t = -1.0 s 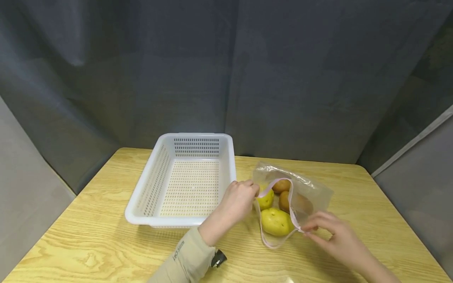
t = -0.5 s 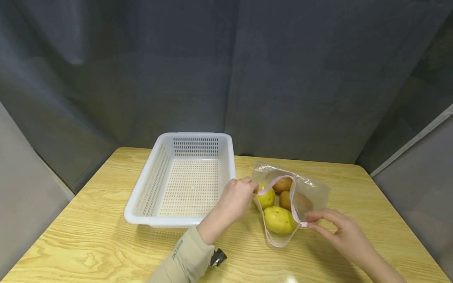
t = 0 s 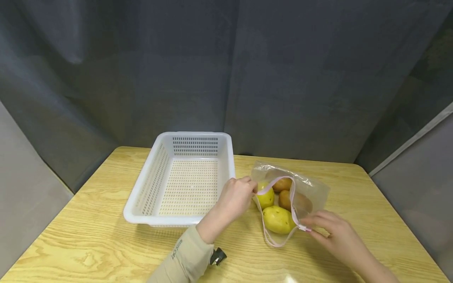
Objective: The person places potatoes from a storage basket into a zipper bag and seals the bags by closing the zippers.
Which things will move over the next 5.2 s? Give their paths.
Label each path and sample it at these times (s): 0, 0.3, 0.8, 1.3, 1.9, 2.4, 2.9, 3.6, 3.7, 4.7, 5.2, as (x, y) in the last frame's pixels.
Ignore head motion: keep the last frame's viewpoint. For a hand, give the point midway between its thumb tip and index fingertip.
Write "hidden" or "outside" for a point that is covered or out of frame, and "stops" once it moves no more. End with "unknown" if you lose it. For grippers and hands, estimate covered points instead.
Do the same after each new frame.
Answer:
clear zipper bag of potatoes: (288, 201) (287, 200) (287, 197) (292, 194) (289, 190) (286, 192) (285, 195) (286, 196) (286, 196) (284, 192) (281, 193)
left hand: (260, 191) (256, 188) (250, 184) (248, 181) (244, 173) (239, 168) (237, 171) (253, 179) (259, 181) (306, 203) (315, 204)
right hand: (305, 224) (315, 221) (332, 214) (349, 210) (352, 203) (347, 207) (344, 206) (337, 205) (336, 205) (329, 206) (327, 207)

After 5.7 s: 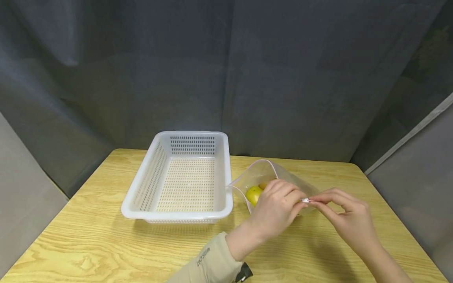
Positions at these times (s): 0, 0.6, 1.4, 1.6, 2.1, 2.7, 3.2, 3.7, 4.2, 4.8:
clear zipper bag of potatoes: (274, 189) (274, 189) (280, 193) (280, 192) (286, 195) (291, 198) (293, 199) stops
left hand: (310, 199) (312, 200) (309, 196) (308, 195) (303, 192) (297, 189) (297, 187) (299, 185) (301, 189) (294, 185)
right hand: (316, 202) (317, 201) (328, 196) (330, 194) (338, 191) (349, 188) (349, 189) (340, 195) (343, 193) (352, 190)

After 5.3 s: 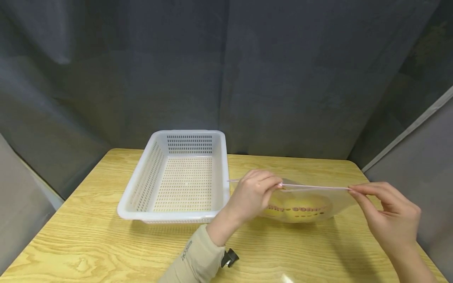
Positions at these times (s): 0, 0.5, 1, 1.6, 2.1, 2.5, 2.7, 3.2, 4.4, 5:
clear zipper bag of potatoes: (292, 200) (293, 200) (294, 200) (298, 203) (300, 205) (300, 206) (300, 206) (304, 204) (308, 204) (301, 202)
left hand: (287, 182) (282, 181) (278, 180) (279, 181) (285, 186) (283, 185) (280, 185) (268, 181) (255, 171) (247, 162)
right hand: (354, 187) (355, 186) (358, 187) (362, 185) (366, 185) (366, 185) (367, 185) (374, 183) (387, 179) (384, 176)

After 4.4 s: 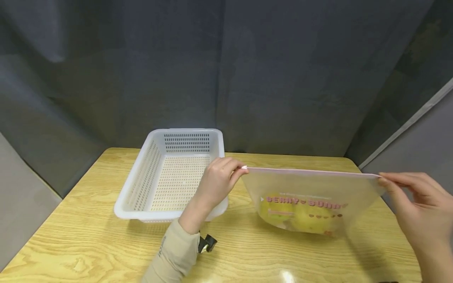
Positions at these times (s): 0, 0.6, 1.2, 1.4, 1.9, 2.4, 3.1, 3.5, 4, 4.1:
clear zipper bag of potatoes: (306, 201) (298, 199) (302, 203) (305, 206) (309, 207) (305, 210) (301, 201) (299, 198) stops
left hand: (252, 169) (244, 160) (247, 165) (248, 169) (252, 177) (249, 173) (250, 156) (251, 149) stops
right hand: (383, 176) (381, 173) (386, 174) (389, 176) (397, 174) (381, 169) (361, 151) (352, 146) (348, 143) (348, 143)

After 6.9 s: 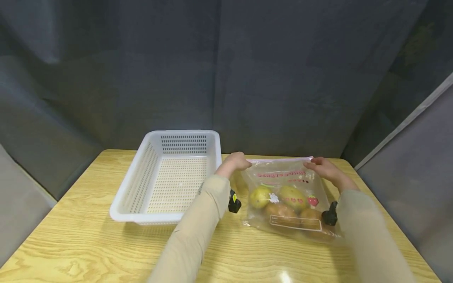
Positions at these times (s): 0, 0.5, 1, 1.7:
left hand: (254, 162) (265, 175) (267, 189) (270, 192)
right hand: (313, 161) (312, 170) (312, 194) (309, 208)

